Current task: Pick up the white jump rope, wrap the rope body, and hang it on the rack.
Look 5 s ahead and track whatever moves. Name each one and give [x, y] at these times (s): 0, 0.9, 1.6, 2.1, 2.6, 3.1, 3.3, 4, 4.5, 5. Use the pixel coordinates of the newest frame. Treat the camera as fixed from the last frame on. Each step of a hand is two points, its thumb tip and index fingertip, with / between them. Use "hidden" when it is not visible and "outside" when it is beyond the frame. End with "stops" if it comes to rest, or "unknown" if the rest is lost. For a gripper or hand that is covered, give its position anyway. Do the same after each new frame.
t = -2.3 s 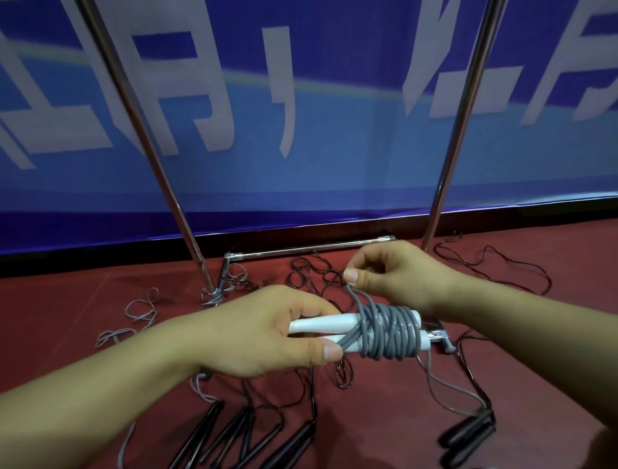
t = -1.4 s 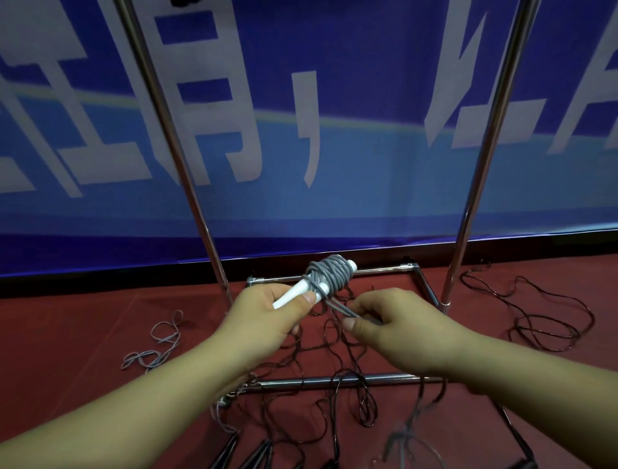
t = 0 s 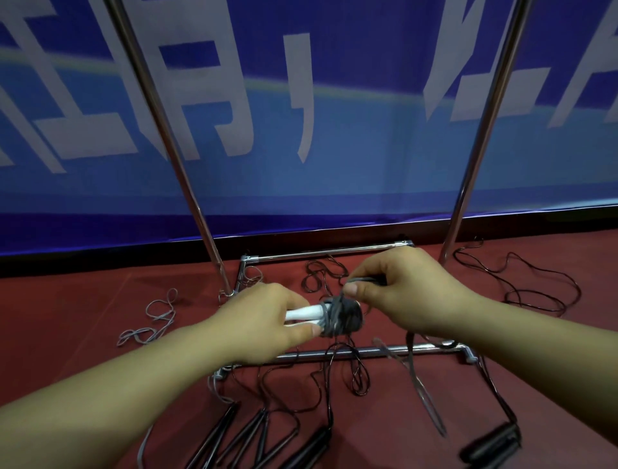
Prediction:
white-handled jump rope with gray cord: [330, 315] [373, 292] [318, 251] [322, 258] [320, 275] [352, 350] [373, 355] [326, 243] [320, 260] [316, 261]
left hand: [318, 326]/[305, 329] [336, 316]/[353, 311] [302, 266]/[311, 263] [313, 269]/[310, 278] [314, 285]/[303, 285] [337, 353]/[317, 350] [346, 364]/[340, 355] [314, 259]/[316, 276] [312, 273]/[300, 278] [310, 272]/[298, 279]
right hand: [343, 285]/[345, 290] [365, 295]/[361, 293] [336, 306]/[323, 301] [330, 311]/[316, 307] [332, 312]/[347, 328] [340, 322]/[350, 315] [357, 318]/[386, 295] [323, 288]/[336, 311] [324, 306]/[329, 323] [327, 293]/[324, 307]

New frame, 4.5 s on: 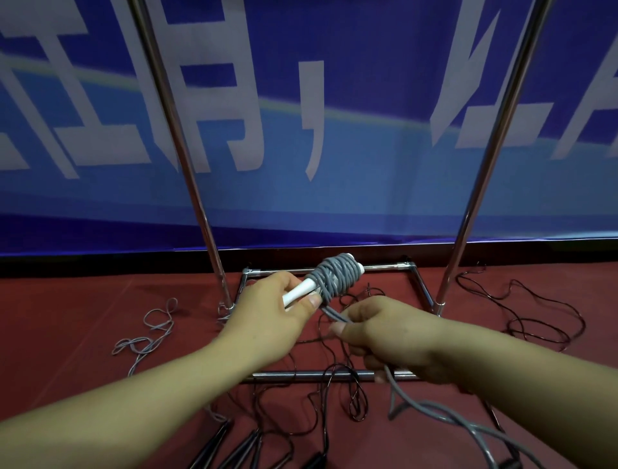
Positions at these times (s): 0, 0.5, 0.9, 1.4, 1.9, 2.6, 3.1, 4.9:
white-handled jump rope with gray cord: [326, 279] [322, 280] [354, 343] [369, 390] [378, 293] [327, 273] [327, 289] [405, 323]
left hand: [317, 292]/[305, 297] [315, 291]/[303, 297] [338, 347]/[328, 345] [344, 385]/[344, 380] [346, 309]/[340, 323] [318, 279]/[314, 300] [318, 294]/[299, 303] [354, 346]/[358, 346]
right hand: [328, 326]/[332, 344] [332, 313]/[328, 328] [345, 322]/[356, 318] [351, 325]/[363, 337] [366, 309]/[363, 304] [320, 327]/[334, 342] [339, 337]/[329, 340] [367, 325]/[380, 329]

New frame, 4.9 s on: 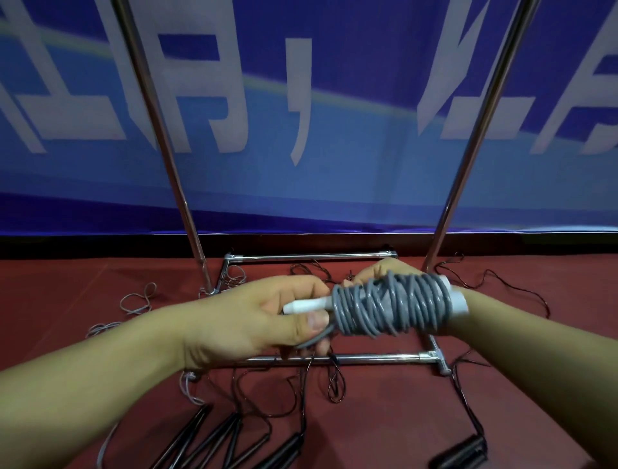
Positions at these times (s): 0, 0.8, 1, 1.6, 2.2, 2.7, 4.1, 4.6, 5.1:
white-handled jump rope with gray cord: [381, 306] [314, 259] [308, 262] [315, 312] [354, 349] [343, 300] [305, 314] [315, 314] [309, 324]
left hand: [330, 327]/[334, 328] [294, 269]/[288, 277] [290, 269]/[283, 275] [299, 308]/[292, 305] [323, 332]/[328, 331] [306, 262]/[299, 269] unknown
right hand: [345, 308]/[357, 312] [297, 313]/[342, 326] [308, 314]/[331, 328] [318, 295]/[334, 312] [329, 289]/[345, 309] [336, 252]/[332, 269] [329, 233]/[347, 269] [335, 226]/[334, 250] [330, 235]/[346, 265]

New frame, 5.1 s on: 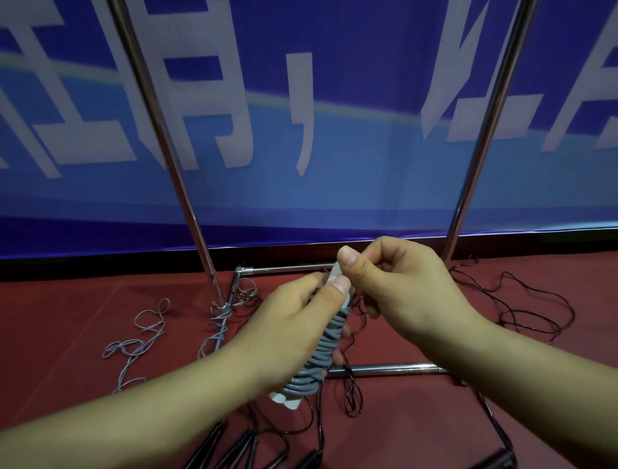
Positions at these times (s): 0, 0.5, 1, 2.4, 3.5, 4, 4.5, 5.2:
white-handled jump rope with gray cord: [322, 343] [309, 328] [310, 328] [321, 305] [274, 9] outside outside outside
left hand: [354, 277]/[364, 305] [333, 270]/[336, 302] [335, 253]/[337, 309] [341, 325]/[320, 316] outside/[293, 14] outside outside outside
right hand: [339, 251]/[357, 279] [358, 233]/[345, 281] [345, 251]/[331, 278] [380, 215]/[374, 248] outside outside outside outside

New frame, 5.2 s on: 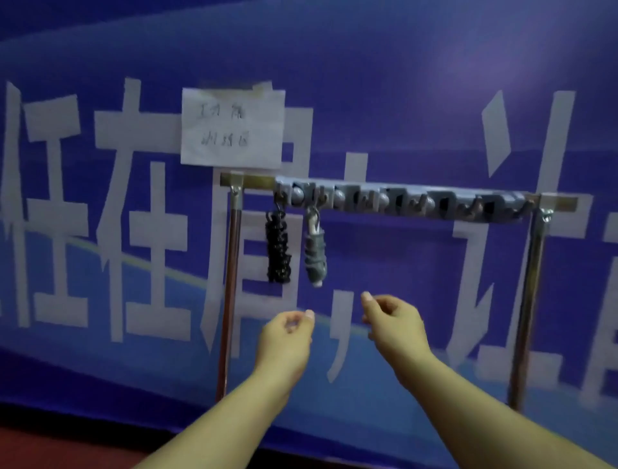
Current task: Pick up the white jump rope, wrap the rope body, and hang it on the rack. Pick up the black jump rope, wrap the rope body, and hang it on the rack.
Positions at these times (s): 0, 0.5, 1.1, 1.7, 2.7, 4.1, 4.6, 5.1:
left hand: [310, 313]/[310, 320] outside outside outside outside outside outside outside
right hand: [365, 293]/[361, 313] outside outside outside outside outside outside outside

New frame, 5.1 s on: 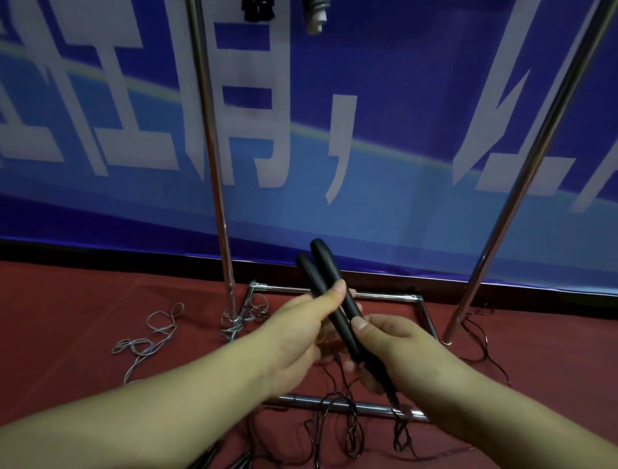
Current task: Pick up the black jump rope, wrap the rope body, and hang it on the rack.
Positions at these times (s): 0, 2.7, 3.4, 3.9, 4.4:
black jump rope with thick handles: [343, 314] [364, 358] [359, 357] [365, 348] [367, 345]
left hand: [350, 285]/[359, 299] [361, 362]/[351, 400] [363, 340]/[366, 376] [368, 352]/[362, 357] [369, 347]/[354, 373]
right hand: [353, 315]/[338, 338] [376, 315]/[377, 323] [376, 303]/[377, 318] [376, 302]/[377, 320] [380, 296]/[377, 323]

